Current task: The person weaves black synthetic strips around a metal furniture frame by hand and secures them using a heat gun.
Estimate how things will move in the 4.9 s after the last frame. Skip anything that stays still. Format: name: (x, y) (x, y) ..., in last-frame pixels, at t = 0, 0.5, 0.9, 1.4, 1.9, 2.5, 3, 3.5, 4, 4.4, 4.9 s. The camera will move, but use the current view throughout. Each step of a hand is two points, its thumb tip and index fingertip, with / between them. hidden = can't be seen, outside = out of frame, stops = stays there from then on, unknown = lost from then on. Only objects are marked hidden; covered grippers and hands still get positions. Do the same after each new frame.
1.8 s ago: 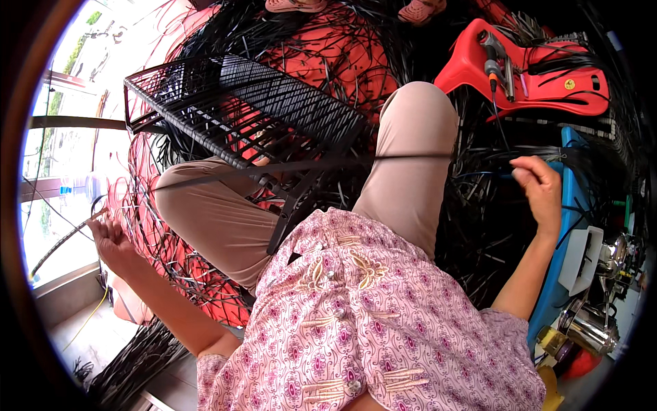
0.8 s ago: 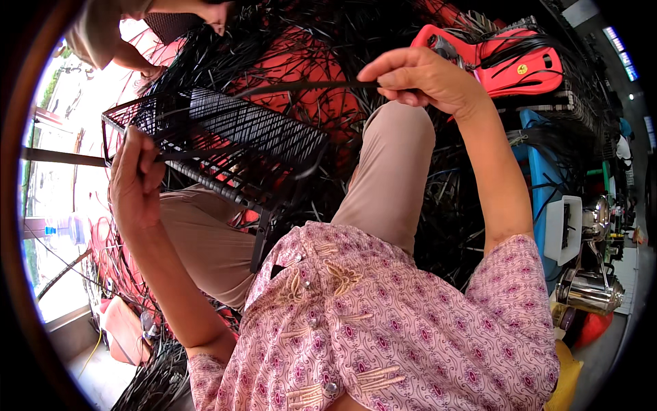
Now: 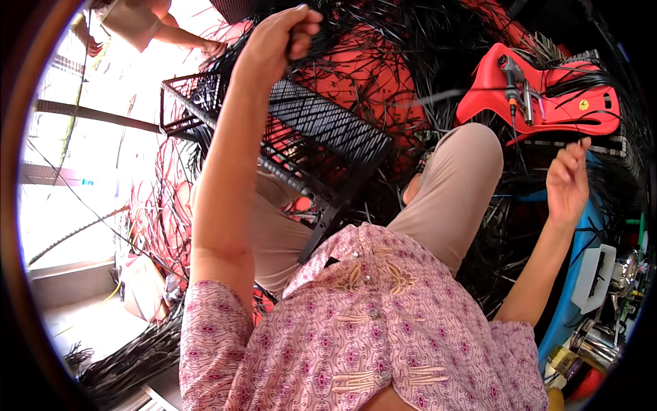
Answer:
black synthetic weaving strip: (441, 97) (455, 126) (405, 142) (358, 53) (238, 89) (315, 88) (330, 167) (338, 186) (348, 172) (365, 138) (400, 100)
partly woven black metal furniture frame: (287, 142) (287, 142) (287, 142) (287, 142) (287, 142) (287, 142) (287, 142) (287, 142) (287, 142) (296, 116) (290, 91)
left hand: (304, 8)/(318, 20) (400, 60)/(399, 67) (413, 103)/(425, 111) (195, 81)/(197, 88) (286, 150)/(284, 148) (179, 178)/(183, 183) (329, 174)/(327, 183) (302, 225)/(307, 220) (323, 209)/(323, 199) (347, 165)/(348, 161) (387, 120)/(387, 115)
right hand: (582, 164)/(584, 139) (478, 143)/(473, 124) (408, 156)/(394, 137) (532, 97)/(529, 82) (395, 66)/(379, 58) (462, 55)/(459, 61) (339, 167)/(337, 165) (373, 153)/(379, 154) (418, 100)/(414, 86) (456, 164)/(449, 156) (381, 183)/(377, 162)

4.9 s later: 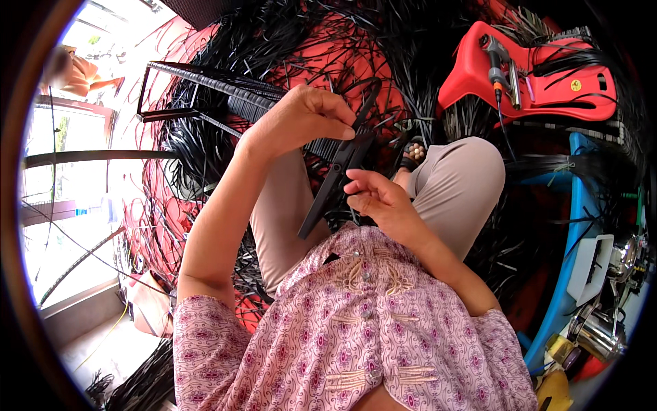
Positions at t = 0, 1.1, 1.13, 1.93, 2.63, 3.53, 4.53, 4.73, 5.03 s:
black synthetic weaving strip: (363, 111) (347, 136) (348, 133) (341, 141) (342, 139) (343, 137) (345, 137) (348, 136) (341, 134)
partly woven black metal furniture frame: (251, 108) (272, 106) (271, 102) (270, 112) (253, 111) stops
left hand: (349, 136)/(350, 129) (334, 134)/(331, 124) (334, 133)/(331, 123) (334, 140)/(330, 131) (332, 141)/(332, 134) (332, 139)/(331, 133) (334, 145)/(334, 136) (335, 147)/(338, 137) (331, 142)/(335, 133)
right hand: (352, 199)/(348, 175) (328, 148)/(331, 165) (329, 146)/(331, 164) (327, 152)/(329, 172) (322, 156)/(324, 173) (322, 155)/(324, 172) (324, 157)/(325, 174) (324, 156)/(325, 172) (324, 151)/(322, 166)

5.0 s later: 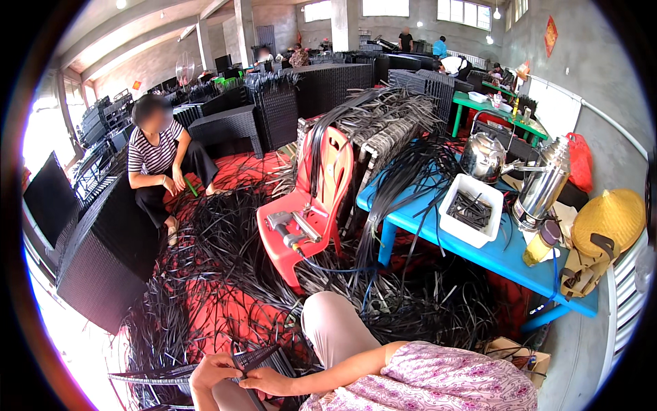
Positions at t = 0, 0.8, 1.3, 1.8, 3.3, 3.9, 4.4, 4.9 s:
partly woven black metal furniture frame: (191, 382) (255, 368) (256, 365) (254, 362) (244, 375) (245, 372) (249, 369) (251, 368)
right hand: (240, 382)/(251, 390) (339, 334)/(352, 308) stops

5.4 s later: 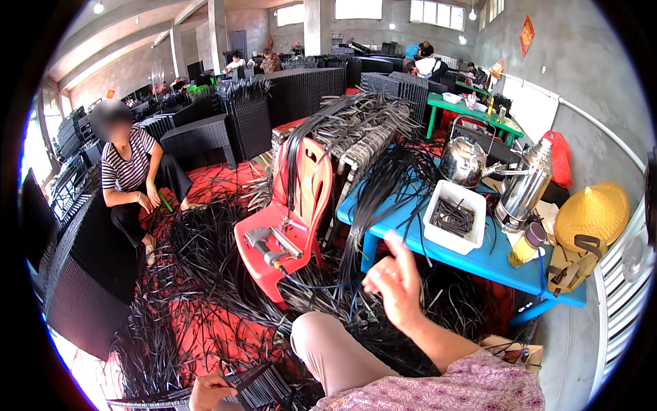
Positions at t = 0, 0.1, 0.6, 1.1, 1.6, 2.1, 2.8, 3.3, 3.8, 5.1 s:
black synthetic weaving strip: (228, 381) (227, 381) (225, 369) (229, 361) (232, 363) (236, 365) stops
partly woven black metal furniture frame: (247, 391) (246, 391) (224, 397) (206, 404) (237, 395) (245, 404) (247, 403) (252, 397) (261, 390) (259, 386)
left hand: (235, 390)/(230, 391) (235, 390)/(230, 390) (228, 377)/(222, 374) (236, 374)/(230, 373) (242, 369)/(235, 368) (241, 375)/(235, 373) (245, 378)/(238, 378) stops
right hand: (371, 278)/(386, 241) (335, 305)/(336, 285) outside outside outside outside (304, 341)/(303, 323) (321, 351)/(334, 323) stops

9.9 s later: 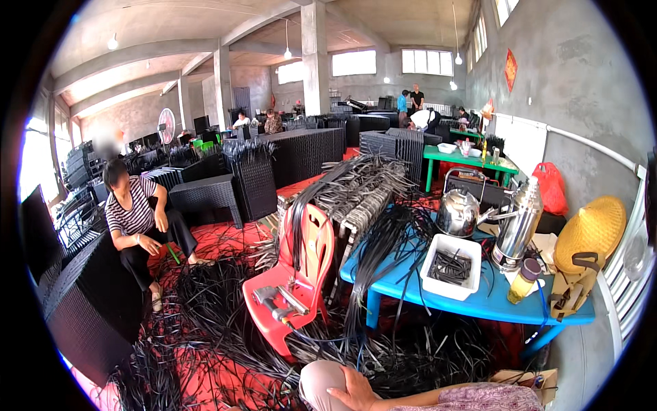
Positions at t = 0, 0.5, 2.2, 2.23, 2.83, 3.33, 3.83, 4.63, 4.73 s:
right hand: (331, 390)/(345, 365) (334, 391)/(347, 367) (370, 341)/(368, 324) (370, 354)/(366, 335) (357, 407)/(349, 395) stops

